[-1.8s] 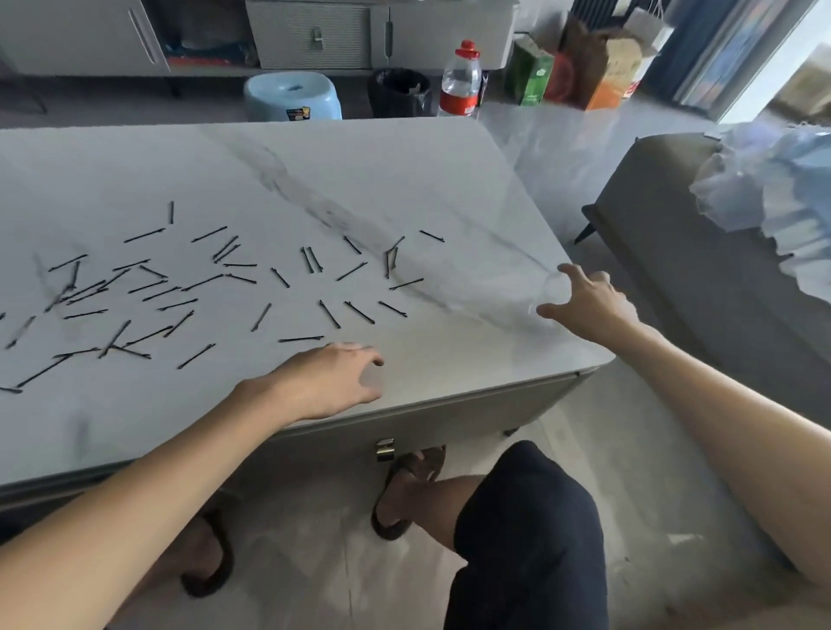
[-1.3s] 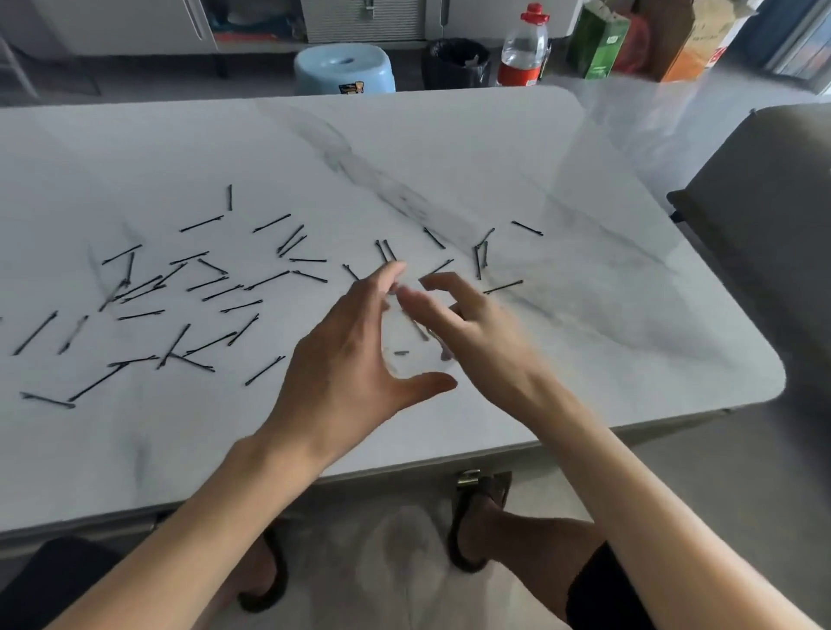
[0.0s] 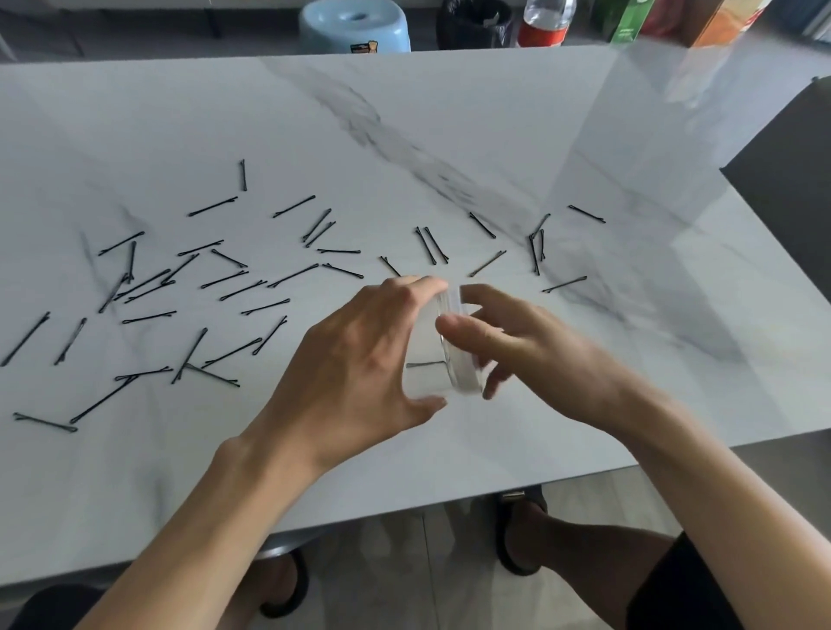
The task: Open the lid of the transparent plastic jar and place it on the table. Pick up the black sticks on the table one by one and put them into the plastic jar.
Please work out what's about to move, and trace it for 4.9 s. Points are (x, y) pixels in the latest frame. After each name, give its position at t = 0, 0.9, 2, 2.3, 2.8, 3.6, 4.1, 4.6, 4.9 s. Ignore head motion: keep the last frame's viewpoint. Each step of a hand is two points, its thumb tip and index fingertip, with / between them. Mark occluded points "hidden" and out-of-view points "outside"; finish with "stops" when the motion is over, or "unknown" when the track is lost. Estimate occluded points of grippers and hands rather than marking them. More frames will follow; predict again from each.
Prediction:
transparent plastic jar: (431, 340) (547, 396) outside outside outside outside outside outside outside
translucent round jar lid: (461, 338) (794, 383) hidden hidden hidden hidden hidden hidden hidden
left hand: (441, 399)/(437, 280) (588, 464)/(525, 315) outside outside outside outside outside outside outside
right hand: (441, 335)/(437, 285) (728, 382)/(806, 324) outside outside outside outside outside outside outside

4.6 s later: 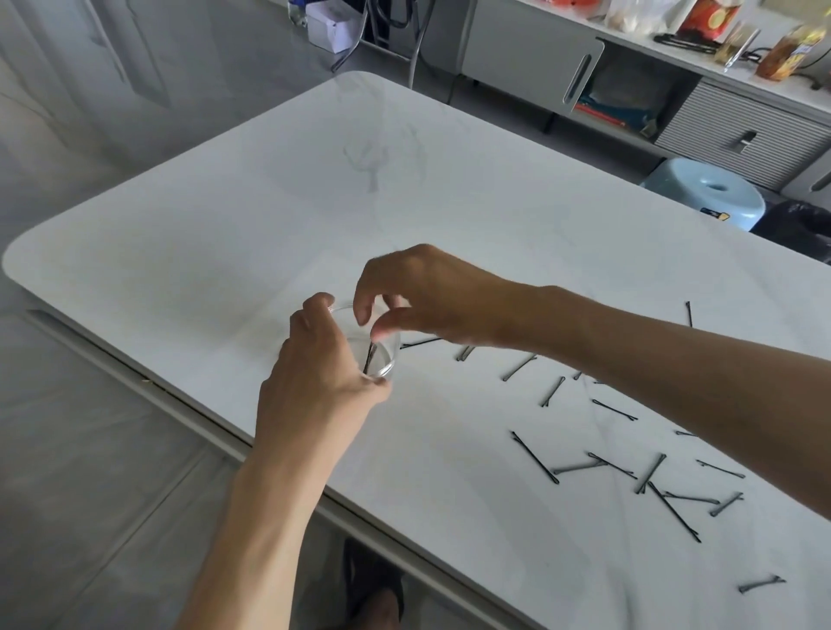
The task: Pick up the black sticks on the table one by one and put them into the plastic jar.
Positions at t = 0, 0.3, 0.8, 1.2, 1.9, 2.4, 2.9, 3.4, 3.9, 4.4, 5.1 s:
transparent plastic jar: (365, 343) (365, 341) (379, 335) (391, 339) (402, 339) (407, 342) (442, 350) (450, 349) (459, 353) (456, 353) (496, 369)
thick black hair clip: (442, 310) (442, 310) (442, 310) (442, 310) (442, 310) (472, 335) (521, 374) (509, 383) (459, 344) hidden hidden
black bobby pin: (421, 342) (415, 344) (464, 344) (463, 349) hidden hidden hidden hidden hidden hidden hidden
black bobby pin: (519, 368) (519, 368) (519, 368) (519, 368) (519, 368) (519, 368) (527, 384) (504, 389) (460, 348) hidden hidden
black bobby pin: (553, 391) (553, 391) (553, 391) (553, 391) (553, 391) (553, 391) (559, 397) (516, 389) (471, 350) hidden hidden
left hand: (385, 372)/(334, 299) (392, 373)/(337, 296) (409, 363)/(352, 294) (420, 367)/(366, 297) (428, 369)/(377, 301) (433, 374)/(381, 301) (463, 386)/(417, 313) (473, 387)/(425, 313) (481, 390)/(435, 309) (480, 397)/(436, 320) (517, 418)/(476, 332)
right hand: (381, 318)/(378, 312) (427, 348)/(426, 340) (476, 342)/(473, 336) (482, 329)/(478, 336) (431, 286)/(431, 280) (491, 338)/(493, 336) (547, 406)/(535, 379) (536, 375)/(535, 375) (494, 323)/(483, 326) (516, 428)/(527, 419) (577, 476)/(578, 463)

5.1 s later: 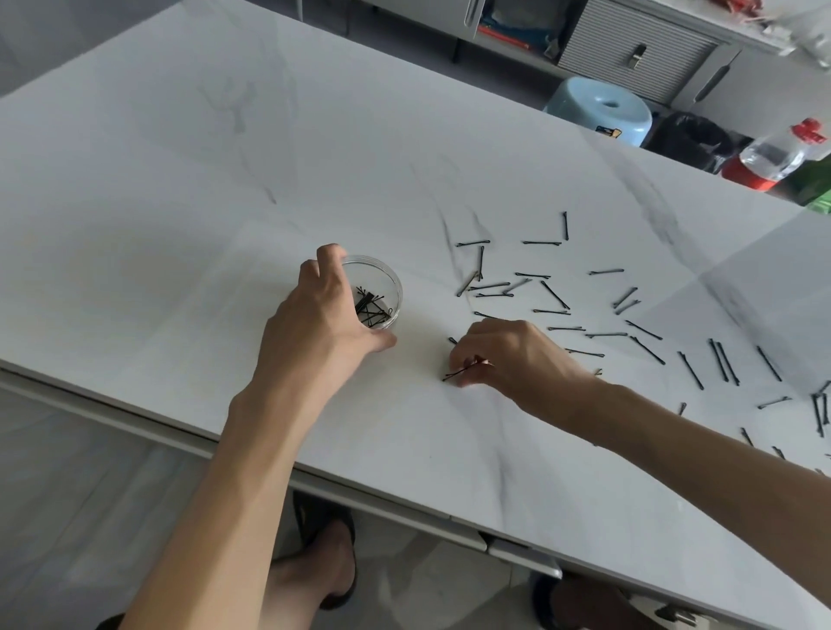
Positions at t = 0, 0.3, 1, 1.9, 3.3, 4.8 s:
transparent plastic jar: (367, 294) (376, 292) (389, 294) (400, 295) (406, 294) (416, 295)
black bobby pin: (456, 343) (456, 343) (488, 346) hidden hidden hidden
black bobby pin: (464, 370) (463, 345) (483, 345) hidden hidden hidden
black bobby pin: (473, 243) (473, 243) (473, 243) hidden (455, 284) hidden
black bobby pin: (480, 262) (480, 262) (480, 262) hidden (461, 286) hidden
black bobby pin: (493, 295) (493, 295) (493, 295) (493, 295) (493, 295) (474, 291)
left hand: (394, 336)/(344, 260) (403, 335)/(352, 259) (415, 337)/(367, 261) (423, 333)/(380, 259) (426, 329)/(384, 254) (436, 332)/(396, 255)
right hand: (456, 379)/(457, 368) (462, 357)/(467, 344) (493, 346)/(490, 337) (431, 256)/(421, 252) (470, 280)/(463, 276) (492, 284)/(492, 287)

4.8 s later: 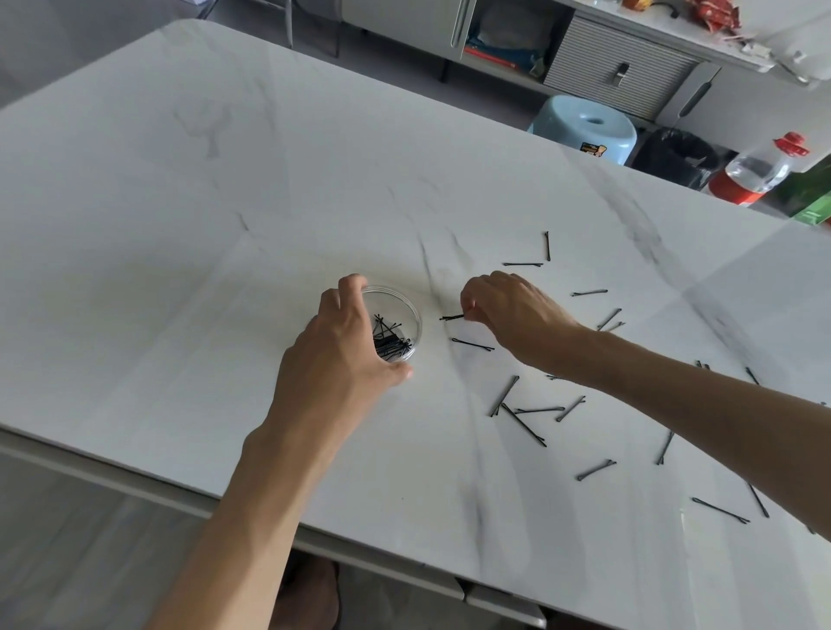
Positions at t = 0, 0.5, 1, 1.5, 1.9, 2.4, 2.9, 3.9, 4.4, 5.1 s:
transparent plastic jar: (387, 325) (389, 327) (410, 334) (421, 335) (426, 338) (431, 338) (436, 338) stops
black bobby pin: (504, 395) (504, 395) (504, 395) (499, 395) (515, 413) (495, 399) (445, 337) hidden hidden hidden
black bobby pin: (523, 425) (523, 425) (523, 425) (523, 425) (520, 420) (497, 400) (447, 338) hidden hidden hidden
black bobby pin: (540, 409) (540, 409) (540, 409) (540, 409) (525, 415) (504, 401) (453, 340) hidden hidden hidden
black bobby pin: (452, 317) (456, 345) hidden hidden hidden hidden hidden hidden hidden hidden
black bobby pin: (452, 317) (456, 345) hidden hidden hidden hidden hidden hidden hidden hidden
black bobby pin: (499, 316) (499, 316) (499, 316) (499, 316) (499, 316) (499, 316) (499, 298) (500, 265) (505, 266) hidden
black bobby pin: (514, 299) (514, 299) (514, 299) (514, 299) (514, 299) (514, 299) (510, 288) (501, 265) (506, 266) hidden
black bobby pin: (522, 264) (522, 264) (522, 264) (522, 264) (522, 264) (522, 264) (522, 264) (510, 266) (505, 266) hidden
left hand: (409, 363)/(365, 284) (413, 366)/(369, 288) (433, 375)/(390, 289) (446, 383)/(403, 300) (448, 384)/(406, 300) (452, 383)/(411, 300) (456, 379)/(415, 294) stops
right hand: (470, 310)/(471, 312) (469, 330)/(471, 329) (444, 322)/(436, 308) (523, 382)/(523, 385) (533, 436)/(540, 417) (529, 398)/(522, 397) (466, 324)/(463, 313) (528, 268)/(518, 258) (530, 266)/(521, 262) (504, 260)/(505, 257)

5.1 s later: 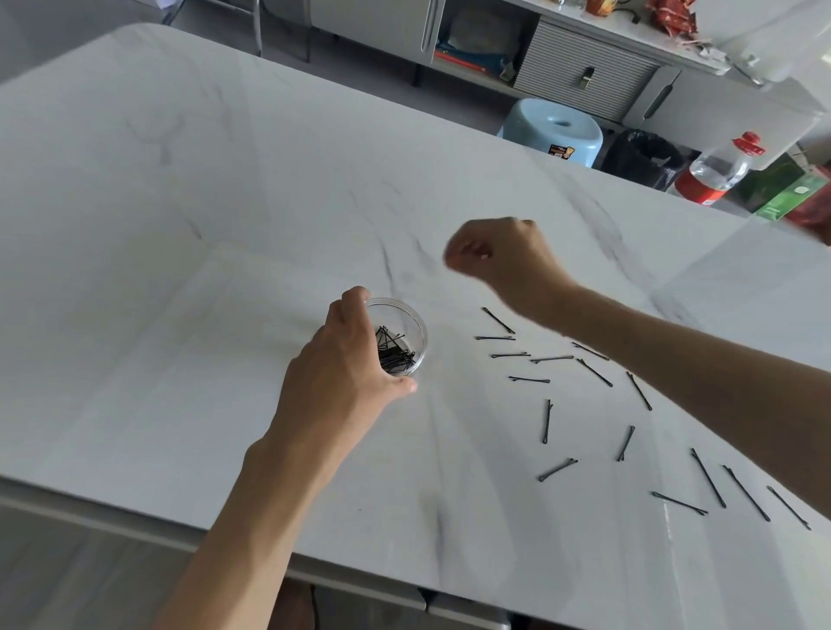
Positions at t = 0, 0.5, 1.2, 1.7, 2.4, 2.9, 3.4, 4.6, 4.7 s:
transparent plastic jar: (393, 338) (395, 336) (400, 338) (418, 342) (436, 346) (443, 345) (446, 347) (453, 348) (457, 351)
black bobby pin: (547, 421) (547, 421) (547, 421) (547, 421) (547, 421) (547, 421) (547, 421) (480, 344) (470, 354)
black bobby pin: (499, 320) (499, 320) (497, 319) (481, 316) hidden hidden hidden hidden hidden
black bobby pin: (495, 338) (495, 338) (495, 338) (483, 316) hidden hidden hidden hidden hidden
black bobby pin: (510, 355) (510, 355) (510, 355) (510, 355) (510, 355) (500, 363) (558, 436) (483, 345) (473, 354)
black bobby pin: (530, 379) (530, 379) (530, 379) (530, 379) hidden hidden (549, 449) (479, 344) (469, 353)
black bobby pin: hidden (493, 257) (499, 317) (483, 317) hidden hidden hidden hidden hidden
left hand: (415, 378)/(369, 297) (417, 378)/(370, 296) (423, 380)/(374, 298) (440, 385)/(396, 304) (460, 388)/(415, 303) (465, 390)/(422, 306) (471, 392)/(424, 308) (475, 392)/(432, 309) (478, 392)/(434, 309)
right hand: (461, 262)/(463, 260) (520, 259)/(510, 265) (490, 338)/(499, 318) (519, 315)/(498, 313) (514, 378)/(512, 352) (507, 357)/(512, 357) (552, 425)/(542, 406) (495, 341)/(496, 340) (481, 350)/(477, 342)

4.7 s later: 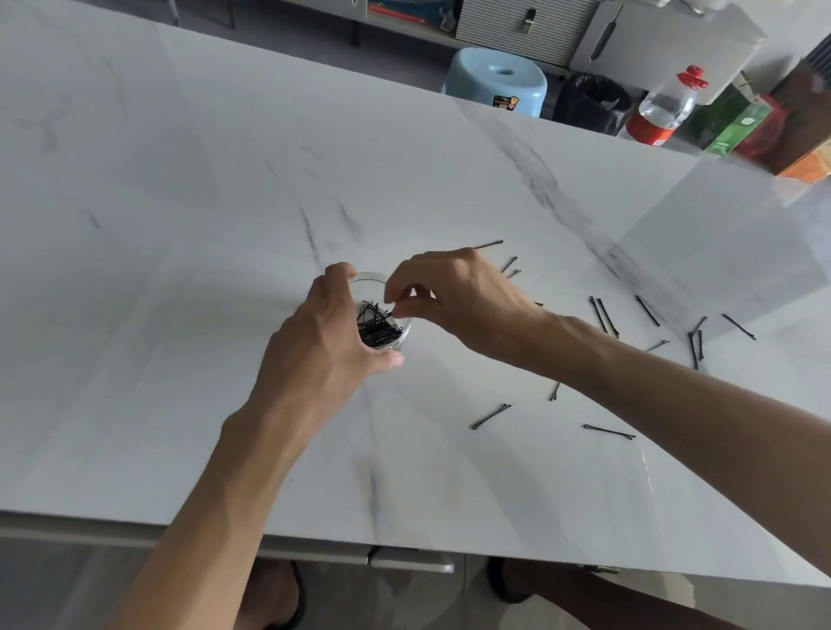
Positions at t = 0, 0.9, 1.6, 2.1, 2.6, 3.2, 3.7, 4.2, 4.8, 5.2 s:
transparent plastic jar: (378, 313) (404, 314) (422, 313) (429, 312) (433, 314) (433, 313) (438, 313) (447, 317) (466, 326) (478, 328)
black bobby pin: hidden (479, 316) (527, 308) (506, 301) hidden hidden hidden hidden hidden hidden
black bobby pin: (488, 244) (488, 244) (488, 244) (488, 244) (490, 248) (491, 253) (491, 268) (453, 317) hidden hidden
black bobby pin: (509, 264) (509, 264) (509, 264) (509, 264) (509, 264) (509, 264) (492, 270) (454, 316) hidden hidden
black bobby pin: (514, 274) (514, 274) (514, 274) (514, 274) (511, 276) (507, 278) (492, 270) (456, 315) hidden hidden
black bobby pin: (524, 298) (524, 298) (524, 298) (524, 298) (524, 298) (524, 298) (524, 298) (518, 298) (511, 298) (551, 385)
black bobby pin: hidden hidden (529, 319) (506, 302) hidden hidden hidden hidden hidden hidden
black bobby pin: (490, 416) (479, 312) (527, 308) (507, 301) hidden hidden hidden hidden hidden hidden
left hand: (402, 351)/(351, 273) (428, 355)/(382, 273) (447, 355)/(402, 276) (452, 354)/(408, 275) (456, 354)/(411, 275) (455, 351)/(412, 271) (458, 352)/(417, 272) (466, 356)/(427, 273) (488, 368)/(449, 284) (501, 374)/(462, 290)
right hand: (398, 308)/(393, 301) (495, 316)/(497, 306) (540, 317)/(539, 315) (523, 299)/(522, 304) (464, 263)/(457, 252) (508, 281)/(490, 253) (507, 263)/(505, 263) (457, 306)/(456, 306) (518, 295)/(520, 297) (563, 392)/(557, 379)

